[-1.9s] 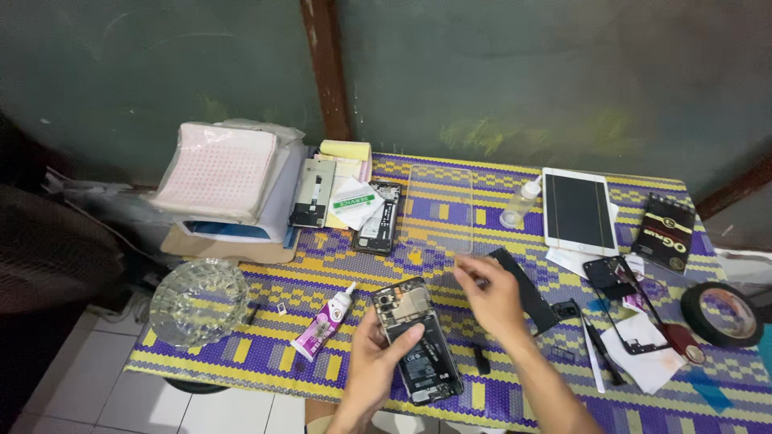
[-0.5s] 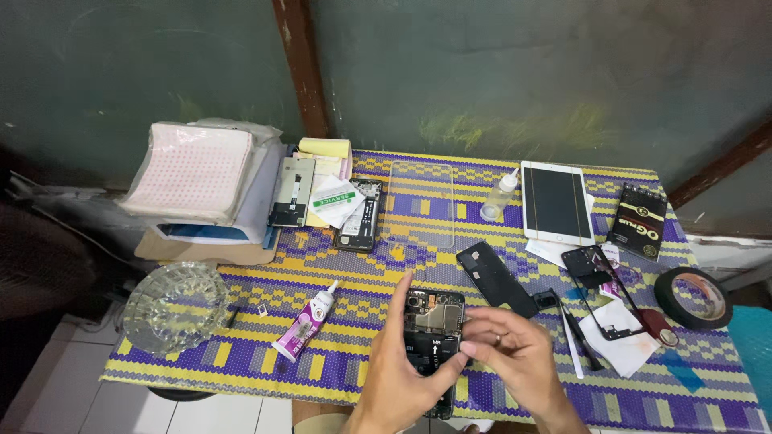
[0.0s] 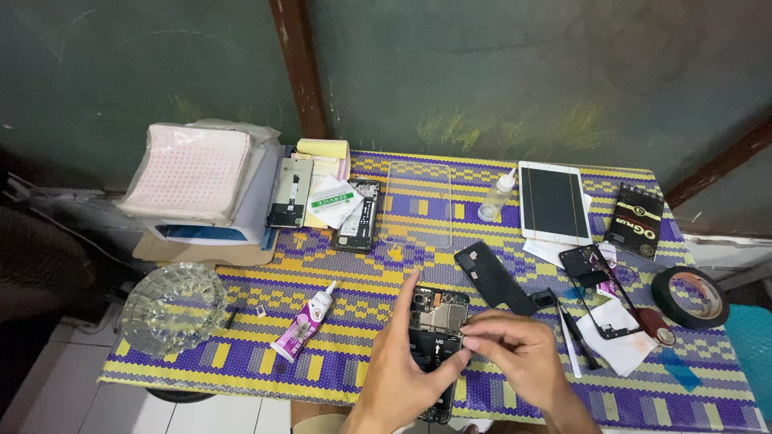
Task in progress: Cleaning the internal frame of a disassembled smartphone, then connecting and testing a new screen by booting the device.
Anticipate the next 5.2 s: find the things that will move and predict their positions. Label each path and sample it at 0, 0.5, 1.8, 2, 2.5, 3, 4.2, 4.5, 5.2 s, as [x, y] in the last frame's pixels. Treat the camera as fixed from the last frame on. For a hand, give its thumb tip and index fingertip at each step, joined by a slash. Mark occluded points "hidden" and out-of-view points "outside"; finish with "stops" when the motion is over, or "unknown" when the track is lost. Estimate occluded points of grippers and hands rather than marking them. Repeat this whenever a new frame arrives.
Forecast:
left hand: [466, 354]/[418, 275] [466, 352]/[425, 273] [457, 338]/[430, 287] [456, 336]/[432, 288] [459, 339]/[432, 290] [457, 335]/[431, 285] [461, 337]/[434, 284] stops
right hand: [467, 347]/[465, 339] [468, 347]/[467, 331] [466, 346]/[466, 325] [465, 350]/[466, 327] [466, 351]/[467, 323] [471, 350]/[468, 325] [466, 349]/[473, 334] stops

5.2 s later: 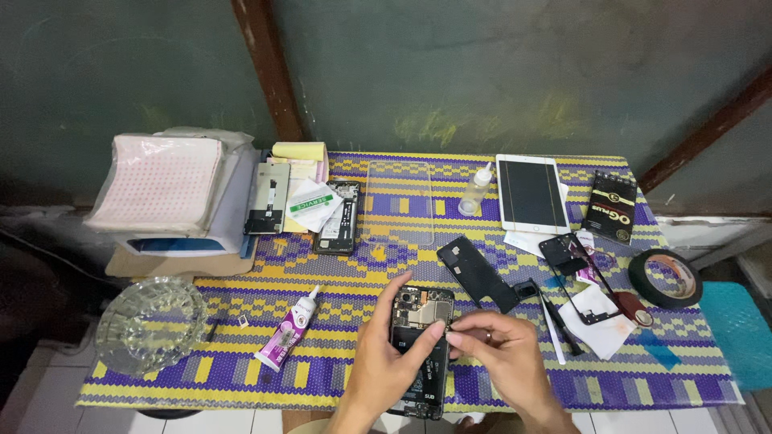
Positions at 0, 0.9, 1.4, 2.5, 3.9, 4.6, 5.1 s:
opened smartphone with exposed battery: [420, 352] [414, 344] [403, 350] [412, 347] [414, 351] [413, 347] [413, 339]
left hand: [442, 332]/[416, 279] [431, 328]/[402, 285] [420, 331]/[391, 292] [429, 327]/[402, 284] [429, 324]/[402, 279] [430, 322]/[402, 279] [429, 327]/[391, 288]
right hand: [451, 344]/[452, 335] [444, 343]/[442, 328] [431, 347]/[428, 331] [446, 336]/[446, 325] [444, 334]/[442, 326] [441, 336]/[442, 322] [440, 332]/[441, 328]

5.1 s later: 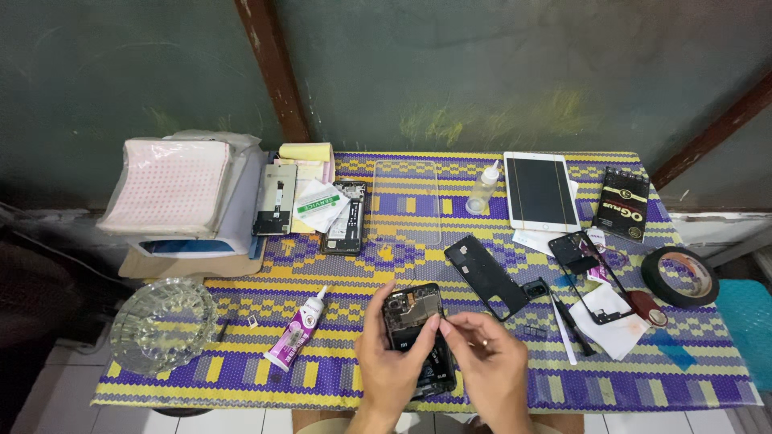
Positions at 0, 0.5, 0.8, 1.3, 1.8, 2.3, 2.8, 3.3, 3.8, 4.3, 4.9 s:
left hand: [435, 329]/[396, 290] [432, 330]/[391, 302] [431, 329]/[387, 302] [429, 328]/[385, 293] [428, 331]/[386, 294] [430, 330]/[387, 293] [430, 328]/[385, 291] [430, 326]/[390, 288] [429, 323]/[392, 286] [428, 321]/[392, 285] [420, 317]/[398, 278]
right hand: [446, 334]/[448, 329] [443, 330]/[443, 333] [443, 329]/[445, 334] [442, 331]/[444, 337] [442, 331]/[443, 335] [441, 331]/[442, 332] [442, 329]/[444, 320] [445, 329]/[442, 317] stops

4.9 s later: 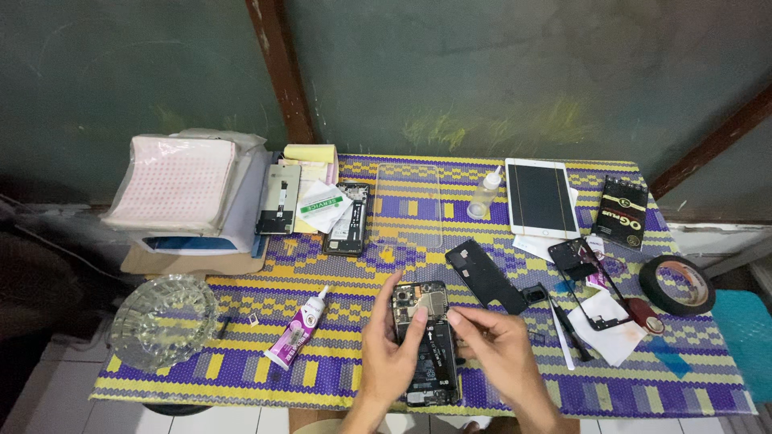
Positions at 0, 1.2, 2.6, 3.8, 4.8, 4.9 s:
opened smartphone with exposed battery: [426, 342] [429, 317] [401, 307] [411, 322] [419, 328] [420, 328]
left hand: [422, 317]/[400, 278] [429, 302]/[420, 259] [376, 308]/[347, 299] [394, 312]/[391, 289] [407, 315]/[404, 292] [408, 316]/[405, 305]
right hand: [455, 326]/[448, 315] [445, 305]/[445, 297] [451, 334]/[445, 318] [438, 319]/[432, 303] [441, 310]/[438, 297] [443, 310]/[439, 296]

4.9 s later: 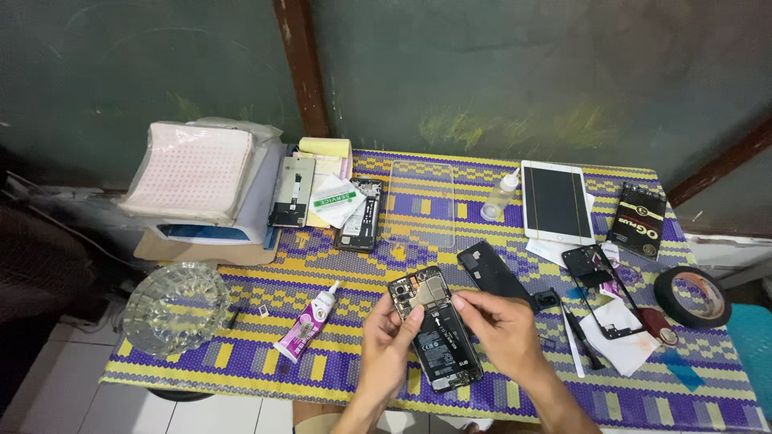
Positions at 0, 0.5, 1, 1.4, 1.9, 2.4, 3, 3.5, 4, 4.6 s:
opened smartphone with exposed battery: [434, 328] [428, 317] [411, 292] [400, 286] [409, 295] [414, 300] [447, 315] [437, 316] stops
small black speaker module: [470, 357] [470, 357] [470, 357] [467, 354] [468, 306] [475, 288] [482, 278] [445, 287] stops
left hand: [423, 315]/[420, 304] [414, 308]/[405, 311] [387, 292]/[359, 288] [405, 303]/[398, 327] [414, 310]/[419, 337] [419, 315]/[422, 342] [409, 319]/[435, 308] [436, 296]/[441, 289] [436, 300]/[439, 292] [441, 302]/[440, 291]
right hand: [458, 311]/[454, 297] [457, 316]/[453, 303] [464, 328]/[459, 306] [451, 370]/[473, 362] [473, 323]/[469, 311] [468, 308]/[474, 297] [492, 302]/[485, 292] [462, 305]/[465, 292] [456, 306]/[468, 290] [456, 307]/[456, 292]

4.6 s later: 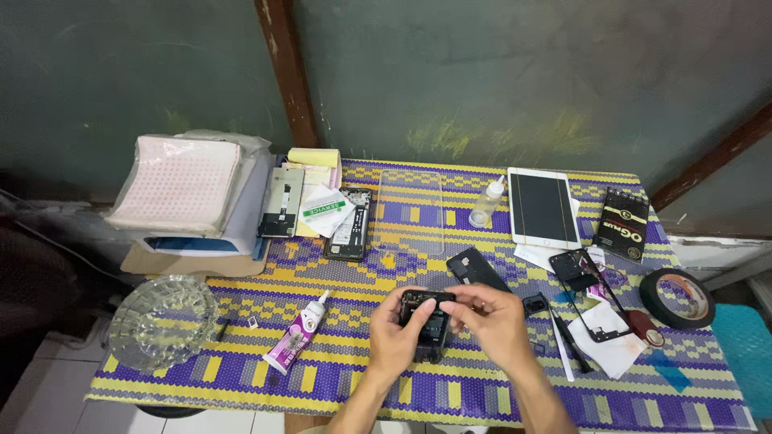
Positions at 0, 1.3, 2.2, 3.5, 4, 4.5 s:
opened smartphone with exposed battery: [427, 324] [431, 351] [429, 305] [423, 312] [409, 336] [418, 322]
small black speaker module: [433, 297] [453, 307] hidden hidden hidden hidden
left hand: [429, 310]/[428, 299] [442, 314]/[458, 302] [356, 292]/[408, 305] [432, 340]/[417, 305] [401, 323]/[402, 300] [401, 311]/[407, 297]
right hand: [444, 314]/[444, 299] [462, 328]/[456, 314] [462, 350]/[460, 350] [443, 369]/[441, 348] [449, 379]/[440, 345] [457, 345]/[450, 330]

